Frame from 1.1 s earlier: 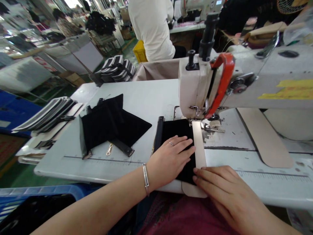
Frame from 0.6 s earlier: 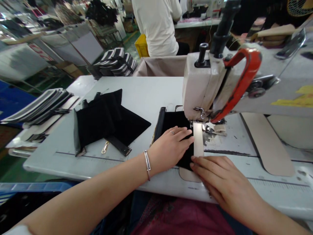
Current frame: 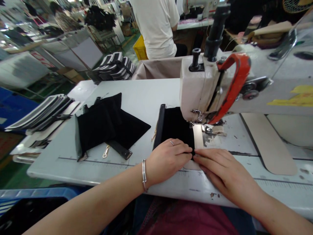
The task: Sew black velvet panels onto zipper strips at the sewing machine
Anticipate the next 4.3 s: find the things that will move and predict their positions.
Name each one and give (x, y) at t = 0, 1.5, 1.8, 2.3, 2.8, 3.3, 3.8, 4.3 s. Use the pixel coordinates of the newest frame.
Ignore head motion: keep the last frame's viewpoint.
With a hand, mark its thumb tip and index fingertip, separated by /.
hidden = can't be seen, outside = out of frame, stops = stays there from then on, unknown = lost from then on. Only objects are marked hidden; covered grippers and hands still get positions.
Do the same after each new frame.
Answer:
black velvet panel with leather trim: (175, 127) (172, 108) (172, 106) (171, 105) (171, 106) (168, 88) hidden hidden
beige rounded strip: (198, 137) (196, 129) (195, 129) (195, 128) (195, 128) hidden hidden hidden
beige rounded strip: (268, 142) (268, 142) (268, 142) (268, 142) (268, 142) (265, 136) (200, 171) (198, 175)
left hand: (190, 161)/(193, 159) (188, 132)/(190, 134) (186, 128)/(189, 131) (185, 126)/(189, 130) (182, 129)/(188, 131) (180, 118)/(185, 119) (177, 142)/(189, 141) (180, 141)/(188, 134)
right hand: (206, 169)/(194, 159) (198, 151)/(193, 136) (198, 149)/(193, 134) (197, 146)/(192, 133) (207, 149)/(200, 142) (256, 145)/(264, 129) (205, 196)/(198, 174) (209, 151)/(193, 143)

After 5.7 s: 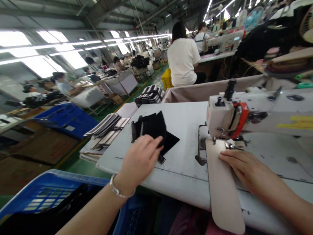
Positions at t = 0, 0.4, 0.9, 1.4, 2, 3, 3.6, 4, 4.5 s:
beige rounded strip: (224, 185) (225, 184) (230, 187) (230, 187) (232, 187) (231, 188) (229, 183) (227, 177) (228, 174)
black velvet panel with leather trim: (153, 130) (194, 177) (201, 181) (203, 177) (204, 167) (203, 177) (203, 175) (204, 162) (204, 164)
left hand: (163, 150)/(164, 141) (194, 148)/(192, 144) (210, 146)/(210, 147) (209, 143)/(210, 144) (219, 212)/(225, 210) (213, 155)/(217, 149) (214, 151)/(216, 149) (219, 205)/(222, 196) (219, 207)/(226, 204)
right hand: (231, 165)/(219, 157) (225, 162)/(214, 154) (224, 163)/(214, 153) (224, 161)/(215, 151) (230, 178)/(216, 164) (228, 179)/(217, 165) (228, 176)/(217, 163) (240, 207)/(227, 190) (243, 211)/(224, 194)

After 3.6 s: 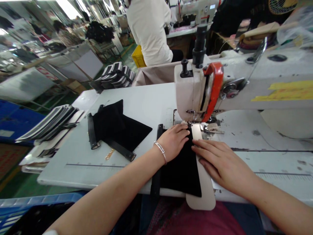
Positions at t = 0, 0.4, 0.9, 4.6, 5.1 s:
beige rounded strip: (202, 170) (201, 162) (202, 159) hidden hidden
black velvet panel with leather trim: (178, 164) (177, 152) (177, 154) hidden hidden
left hand: (189, 137)/(191, 134) (194, 194)/(196, 184) (194, 196)/(200, 191) unknown
right hand: (202, 160)/(192, 149) (213, 188)/(201, 175) (216, 192)/(199, 180) unknown

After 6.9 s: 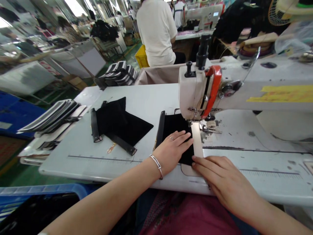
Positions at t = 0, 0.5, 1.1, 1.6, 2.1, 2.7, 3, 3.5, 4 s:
beige rounded strip: (198, 145) (196, 138) (195, 129) stops
black velvet panel with leather trim: (174, 131) (173, 128) (172, 117) (171, 115) (171, 114) (171, 110) stops
left hand: (182, 148)/(194, 141) (190, 153)/(192, 149) (189, 140)/(190, 140) (186, 136)/(190, 137) (190, 137)/(188, 138) (188, 134)/(189, 134) (186, 131)/(189, 130) stops
right hand: (210, 176)/(192, 167) (203, 166)/(190, 158) (200, 148)/(189, 142) (201, 146)/(192, 141) (198, 145)/(192, 141) (199, 143)/(191, 134) (198, 141)/(191, 130) stops

